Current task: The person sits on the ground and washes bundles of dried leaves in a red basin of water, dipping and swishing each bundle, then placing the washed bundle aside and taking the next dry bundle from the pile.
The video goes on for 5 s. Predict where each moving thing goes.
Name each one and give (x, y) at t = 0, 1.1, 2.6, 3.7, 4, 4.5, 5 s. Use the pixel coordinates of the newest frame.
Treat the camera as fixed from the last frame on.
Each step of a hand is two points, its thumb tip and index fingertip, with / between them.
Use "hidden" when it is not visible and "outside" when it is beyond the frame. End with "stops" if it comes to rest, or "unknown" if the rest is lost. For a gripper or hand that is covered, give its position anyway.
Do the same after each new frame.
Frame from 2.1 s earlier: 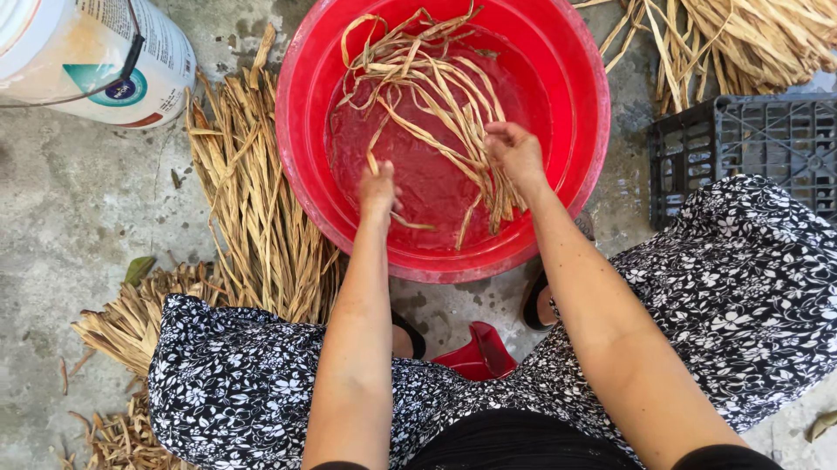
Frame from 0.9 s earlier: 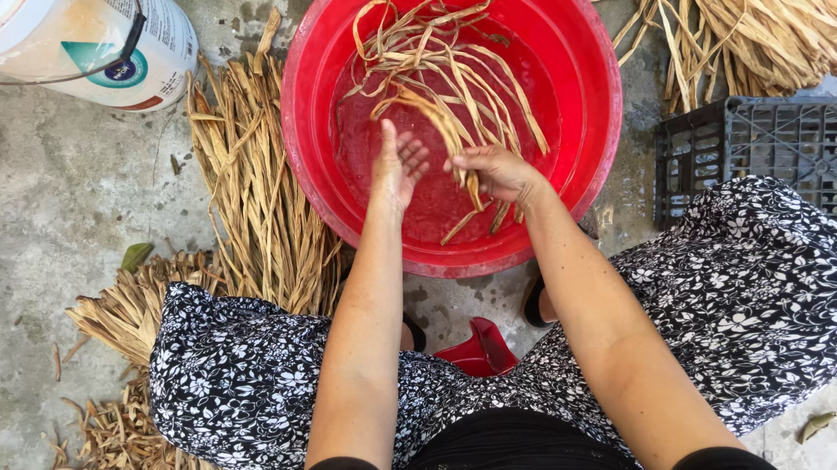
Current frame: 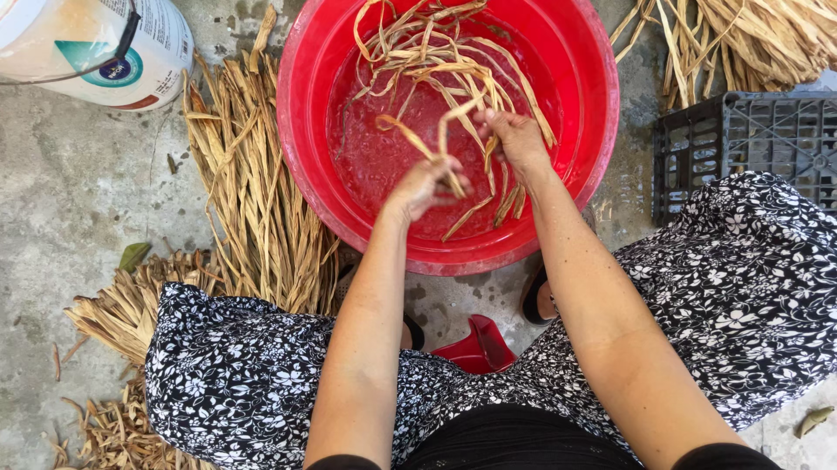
bundle of dried leaves: (447, 89) (453, 92) (452, 98) (447, 90) (438, 87) (438, 96) (436, 106)
left hand: (458, 153)/(467, 169) (448, 160)/(453, 172) (472, 195)/(471, 198) (467, 186)/(469, 184) (453, 169)/(455, 164) (449, 167)/(444, 180) (472, 210)/(464, 225)
right hand: (475, 106)/(467, 113) (481, 152)/(497, 160) (452, 163)/(450, 169) (461, 151)/(456, 156) (486, 131)/(487, 136) (432, 202)/(437, 217) (417, 175)/(429, 159)

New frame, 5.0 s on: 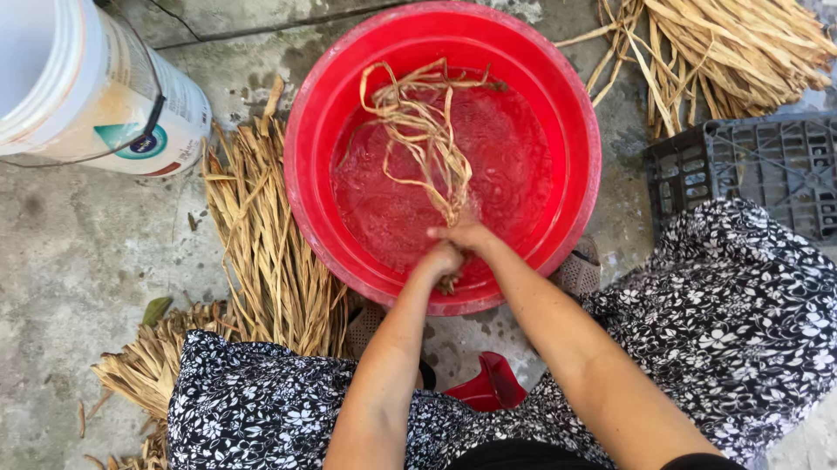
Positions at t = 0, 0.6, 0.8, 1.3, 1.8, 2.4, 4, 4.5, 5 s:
bundle of dried leaves: (434, 150) (442, 193) (410, 148) (448, 172) (412, 137) (465, 113) hidden outside (794, 175)
left hand: (476, 244)/(470, 259) (369, 293)/(373, 281) (370, 240)/(369, 224) (447, 290)/(431, 291) (361, 223)/(358, 218) (395, 236)/(388, 212) (411, 167)/(410, 132) (401, 172)/(401, 140) (406, 174)/(405, 144)
right hand: (420, 215)/(431, 199) (554, 75)/(530, 73) (510, 113)/(507, 117) (452, 173)/(448, 171) (480, 150)/(476, 162) (466, 177)/(468, 190) unknown

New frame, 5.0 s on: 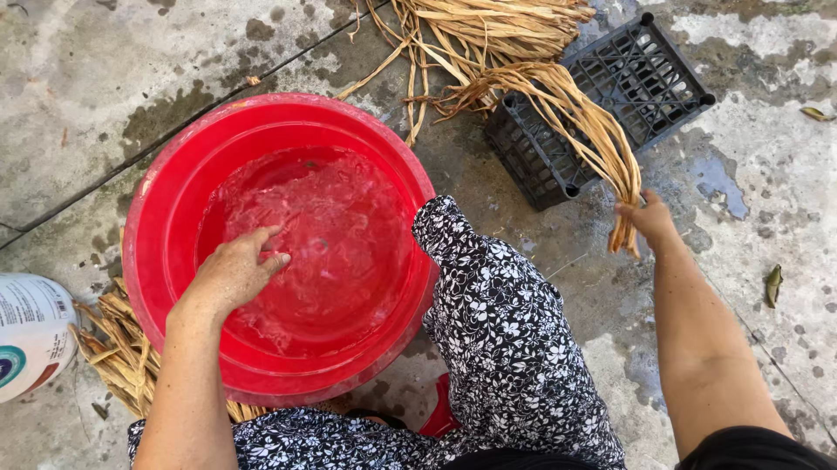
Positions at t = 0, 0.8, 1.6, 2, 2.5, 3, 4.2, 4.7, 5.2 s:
bundle of dried leaves: (575, 120) (483, 132) stops
bundle of dried leaves: hidden hidden hidden hidden hidden hidden (188, 290) (284, 177) (381, 61)
left hand: (286, 259)/(274, 230) (289, 252)/(276, 221) (155, 349)/(136, 341) (184, 399)/(166, 403) (246, 385)/(192, 408) (207, 395)/(191, 404) (216, 361)/(181, 319) (268, 438)/(262, 423) (225, 454)/(208, 422)
right hand: (617, 193)/(635, 186) (527, 179)/(524, 155) (430, 89)/(413, 60) (409, 158)/(381, 146) (454, 150)/(431, 135) (456, 134)/(434, 120) (186, 252)/(176, 243) unknown

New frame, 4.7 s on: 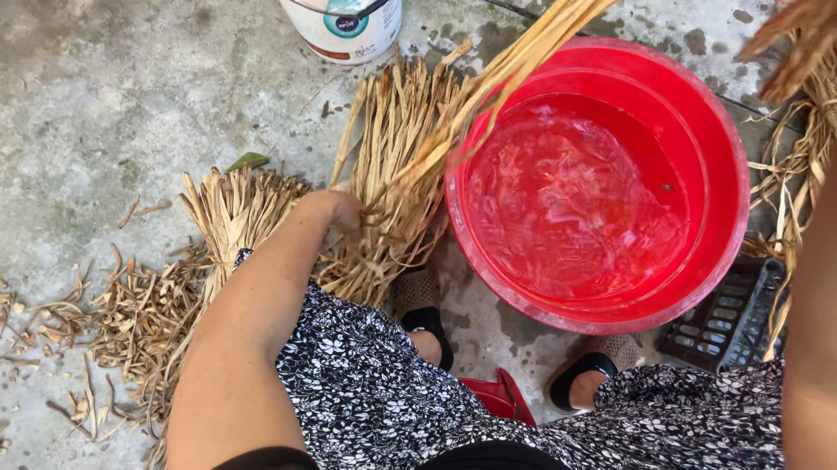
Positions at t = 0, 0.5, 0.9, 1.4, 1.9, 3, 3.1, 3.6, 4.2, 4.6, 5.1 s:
bundle of dried leaves: (618, 136) (780, 156) (573, 160) (561, 158) (553, 168) (565, 159) (548, 162) (541, 169) (546, 183) (560, 194) (554, 184)
left hand: (351, 246)/(351, 234) (320, 220)/(330, 191) (450, 165)/(453, 149) (505, 213)/(481, 202) (514, 209)/(491, 219) (556, 201)/(569, 206) (530, 185)/(539, 186) (533, 174)/(549, 187) (545, 215)/(537, 224) (580, 238)/(573, 252) (564, 184)/(579, 207)

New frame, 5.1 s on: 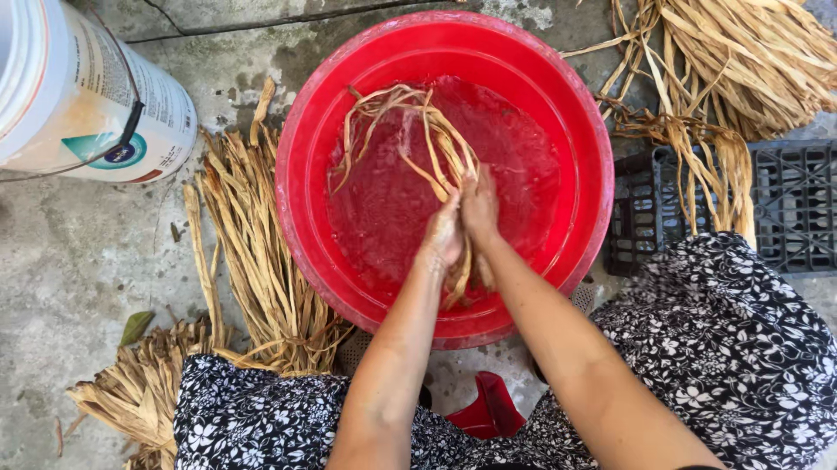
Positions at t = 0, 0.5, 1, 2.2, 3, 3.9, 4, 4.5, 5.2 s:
bundle of dried leaves: (447, 159) (443, 164) (475, 189) (402, 211) (396, 230) (472, 141) (448, 149) (437, 136) (451, 152)
left hand: (446, 171)/(478, 174) (468, 166)/(483, 170) (513, 230)/(516, 234) (401, 162)/(440, 171) (413, 185)/(431, 166) (447, 5)/(483, 21) (406, 13)/(424, 12) (458, 202)/(463, 206) (464, 186)/(462, 175)
right hand: (461, 169)/(473, 162) (464, 168)/(472, 159) (460, 169)/(456, 183) (415, 195)/(419, 173) (413, 188)/(419, 148) (511, 153)/(487, 164) (517, 154)/(491, 161) (427, 192)/(428, 199) (448, 167)/(445, 176)

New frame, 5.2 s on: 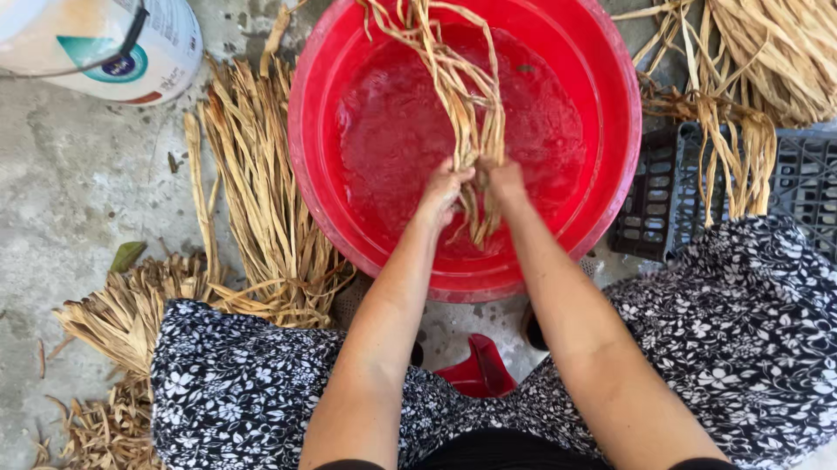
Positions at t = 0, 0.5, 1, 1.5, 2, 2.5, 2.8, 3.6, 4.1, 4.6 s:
bundle of dried leaves: (468, 111) (463, 115) (448, 119) (456, 121) (455, 114) (446, 113) (449, 122) (439, 119) (434, 115) (430, 108)
left hand: (476, 149)/(475, 139) (434, 183)/(427, 184) (450, 220)/(441, 218) (454, 196)/(438, 198) (469, 172)/(454, 174) (462, 182)/(457, 184) (468, 183)/(463, 186) (469, 189)/(465, 188) (459, 193)/(460, 196) (470, 200)/(470, 180)
right hand: (464, 126)/(459, 135) (520, 142)/(553, 115) (455, 169)/(466, 153) (442, 182)/(445, 203) (439, 214)/(444, 213) (476, 192)/(486, 191) (438, 214)/(445, 207) (479, 193)/(484, 191) (450, 205)/(452, 210) (447, 176)/(440, 180)

